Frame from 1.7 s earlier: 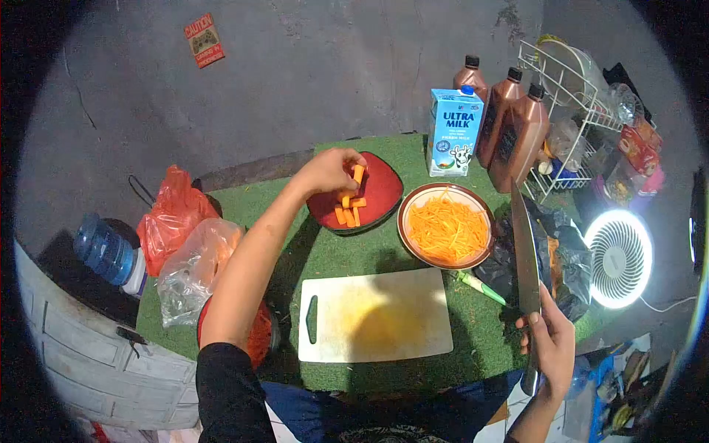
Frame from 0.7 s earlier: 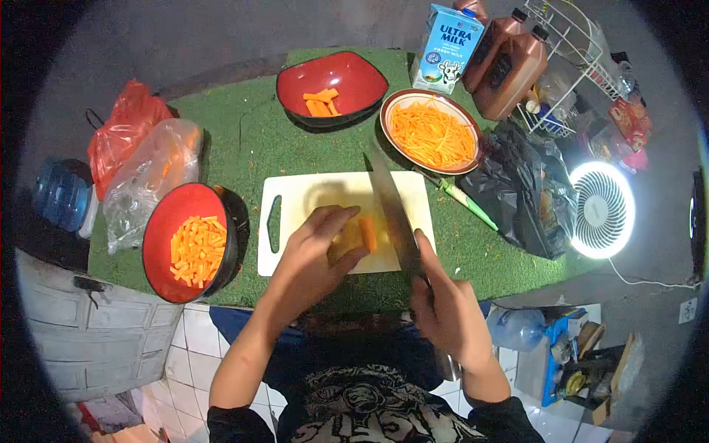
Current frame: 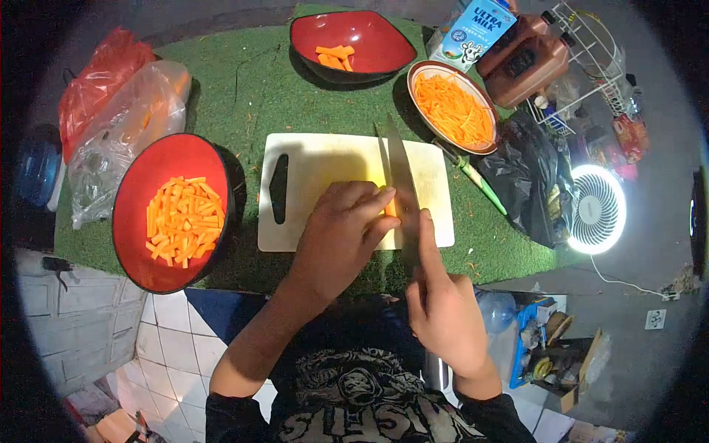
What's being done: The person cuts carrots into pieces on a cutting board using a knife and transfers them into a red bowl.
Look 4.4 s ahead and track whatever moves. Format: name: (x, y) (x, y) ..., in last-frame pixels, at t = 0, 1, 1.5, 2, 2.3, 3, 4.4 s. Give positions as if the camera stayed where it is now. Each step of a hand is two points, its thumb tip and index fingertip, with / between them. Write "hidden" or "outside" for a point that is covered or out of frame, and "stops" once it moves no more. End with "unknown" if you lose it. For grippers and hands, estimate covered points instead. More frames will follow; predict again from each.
large steel chef's knife: (412, 238) (410, 243) (459, 241) (401, 247) (389, 236) (395, 228) (377, 223)
carrot piece: (390, 207) (393, 209) (374, 207) (373, 204) (373, 204) (372, 207) (368, 211)
left hand: (394, 223)/(387, 193) (385, 226)/(392, 192) (376, 229)/(373, 184) (381, 226)/(364, 189) (368, 221)/(367, 190) (363, 225)/(364, 195) (359, 224)/(362, 196)
right hand: (414, 289)/(429, 216) (415, 274)/(419, 207) (461, 265)/(465, 206) (411, 291)/(410, 218) (394, 298)/(408, 223) (402, 269)/(402, 200) (387, 264)/(388, 187)

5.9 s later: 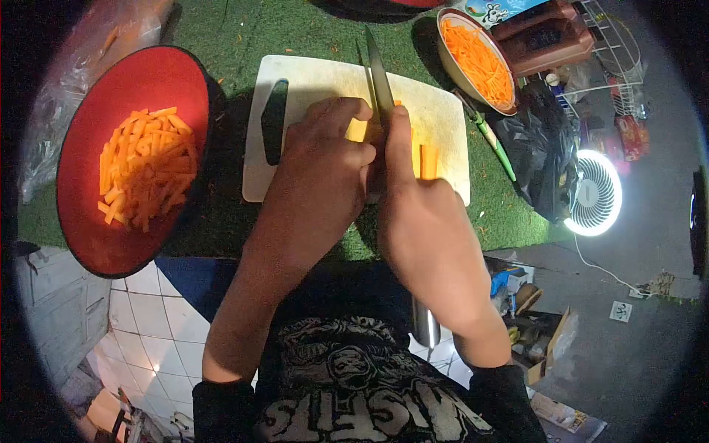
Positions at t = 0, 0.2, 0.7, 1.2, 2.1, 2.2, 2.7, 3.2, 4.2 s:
large steel chef's knife: (391, 155) (393, 152) (449, 214) (509, 210) (514, 206) (516, 203) (495, 186) (324, 132) (617, 159)
carrot piece: hidden hidden (387, 155) (411, 152) (410, 114) (416, 111) outside hidden hidden
left hand: (366, 166)/(365, 157) (369, 164)/(365, 158) (376, 158)/(378, 137) (399, 145)/(409, 137) (390, 128)/(385, 110) (397, 124)/(391, 107) (271, 35)/(247, 49) (53, 181)/(56, 144) (444, 205)/(480, 167)
right hand: (384, 194)/(408, 110) (391, 182)/(413, 102) (450, 255)/(472, 170) (513, 228)/(528, 163) (519, 227)/(524, 170) (521, 225)/(526, 169) (503, 213)/(506, 149) (359, 192)/(284, 26) (610, 208)/(617, 144)

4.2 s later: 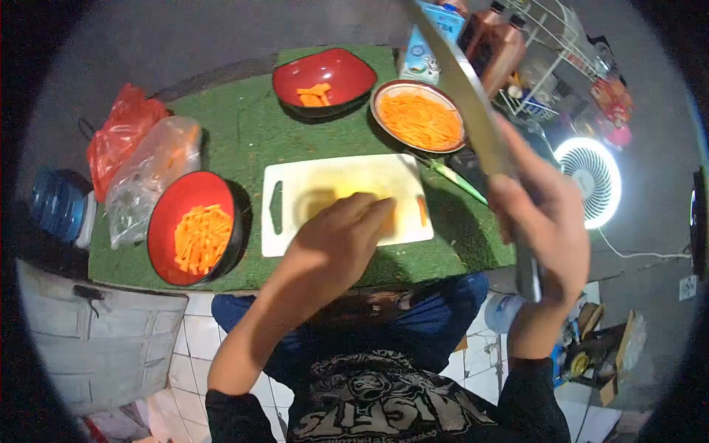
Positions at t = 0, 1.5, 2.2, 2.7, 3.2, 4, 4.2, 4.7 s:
large steel chef's knife: (487, 138) (470, 214) (456, 223) (398, 224) (386, 220) (379, 219) (392, 212) (385, 219)
split half of a carrot piece: (390, 218) (390, 218) (378, 216) (369, 213) (370, 216) (367, 220) (366, 220) (373, 219)
left hand: (372, 237)/(391, 204) (365, 236)/(370, 207) (375, 233)/(381, 206) (372, 226)/(366, 202) (367, 226)/(367, 199) (362, 225)/(359, 209) (361, 229)/(366, 203) (368, 226)/(364, 202)
right hand: (494, 185)/(492, 124) (480, 241)/(480, 191) (469, 252)/(467, 205) (409, 257)/(407, 197) (399, 272)/(397, 207) (371, 257)/(380, 205) (401, 259)/(399, 214) (405, 273)/(392, 212)

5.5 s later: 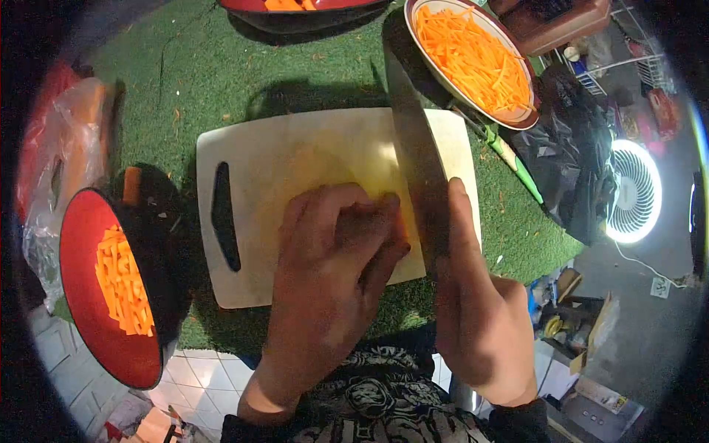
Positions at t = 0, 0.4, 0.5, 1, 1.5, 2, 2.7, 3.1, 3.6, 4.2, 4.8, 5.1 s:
large steel chef's knife: (434, 221) (423, 231) (417, 225) (429, 212) (416, 226) (422, 214) (407, 219) (401, 217) (495, 258) (539, 278) (532, 279) (528, 275)
split half of a carrot piece: (397, 221) (395, 220) (393, 219) (388, 216) (389, 223) (387, 217) (381, 223) (391, 223) (406, 222) (444, 233) (435, 210) (430, 194)
left hand: (393, 250)/(389, 211) (386, 254)/(390, 207) (381, 252)/(389, 206) (393, 253)/(393, 205) (378, 247)/(385, 209) (378, 247)/(391, 204) (369, 245)/(376, 225) (372, 244)/(372, 233) (388, 247)/(393, 193) (415, 234)/(407, 219) (409, 228)/(423, 202) (424, 198)/(406, 177)
right hand: (455, 288)/(455, 198) (442, 296)/(434, 205) (436, 288)/(429, 199) (442, 275)/(446, 173) (427, 278)/(432, 186) (431, 248)/(432, 157) (415, 267)/(422, 166) (405, 250)/(412, 142) (490, 291)/(520, 196) (544, 300)/(560, 226) (533, 292)/(554, 228) (536, 290)/(547, 222)

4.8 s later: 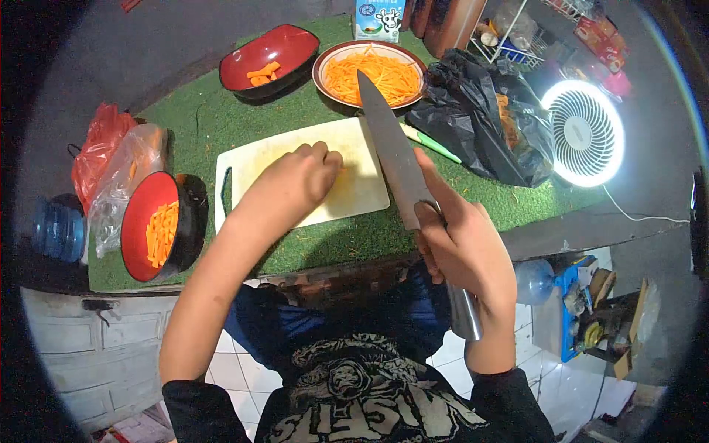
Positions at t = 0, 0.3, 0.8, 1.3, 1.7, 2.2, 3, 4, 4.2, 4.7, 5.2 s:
large steel chef's knife: (413, 199) (414, 199) (335, 192) (218, 194) (170, 202) (187, 170) (401, 130) (437, 174) (420, 177) (340, 193) (318, 197)
split half of a carrot piece: (318, 162) (308, 152) (149, 214) hidden hidden hidden hidden hidden hidden hidden hidden
carrot piece: hidden hidden hidden hidden hidden hidden (250, 69) hidden hidden (308, 176) (307, 177)
thin carrot sticks: hidden hidden hidden (196, 186) (146, 209) (124, 183) hidden hidden hidden hidden hidden
left hand: (321, 185)/(329, 169) (310, 157)/(306, 152) (143, 210)/(148, 205) (137, 254)/(141, 231) (142, 217)/(139, 188) (121, 194)/(123, 184) (251, 64)/(254, 51) (307, 181)/(308, 168) (307, 191)/(316, 182) (304, 189)/(298, 158) (313, 190)/(300, 162)
right hand: (424, 213)/(413, 152) (426, 211)/(418, 155) (351, 208)/(334, 149) (244, 232)/(203, 203) (178, 227)/(161, 218) (219, 201)/(192, 175) (419, 155)/(412, 123) (454, 206)/(448, 172) (441, 220)/(434, 176) (361, 231)/(350, 154) (337, 244)/(325, 169)

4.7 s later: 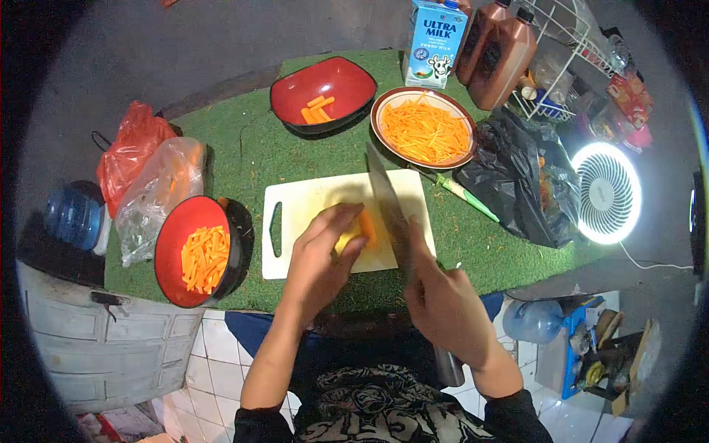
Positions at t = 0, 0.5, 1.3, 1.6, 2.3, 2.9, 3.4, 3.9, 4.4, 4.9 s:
large steel chef's knife: (402, 253) (378, 251) (395, 254) (388, 252) (380, 254) (374, 250) (370, 244) (376, 240) (386, 227) (420, 241)
carrot piece: (367, 228) (364, 227) (371, 225) (364, 225) (360, 225) (362, 226) (365, 226) (366, 229) (355, 224) (352, 219)
left hand: (361, 239)/(359, 210) (370, 241)/(357, 211) (379, 247)/(367, 203) (378, 248)/(360, 201) (365, 239)/(358, 213) (362, 236)/(358, 220) (359, 234)/(361, 223) (358, 246)/(360, 213) (354, 247)/(353, 198) (352, 240)/(344, 198)
right hand: (415, 286)/(416, 219) (391, 295)/(388, 226) (401, 290)/(415, 223) (394, 291)/(403, 225) (392, 300)/(390, 232) (383, 298)/(387, 225) (379, 297)/(381, 224) (384, 281)/(381, 223) (401, 266)/(398, 207) (436, 271)/(432, 219)

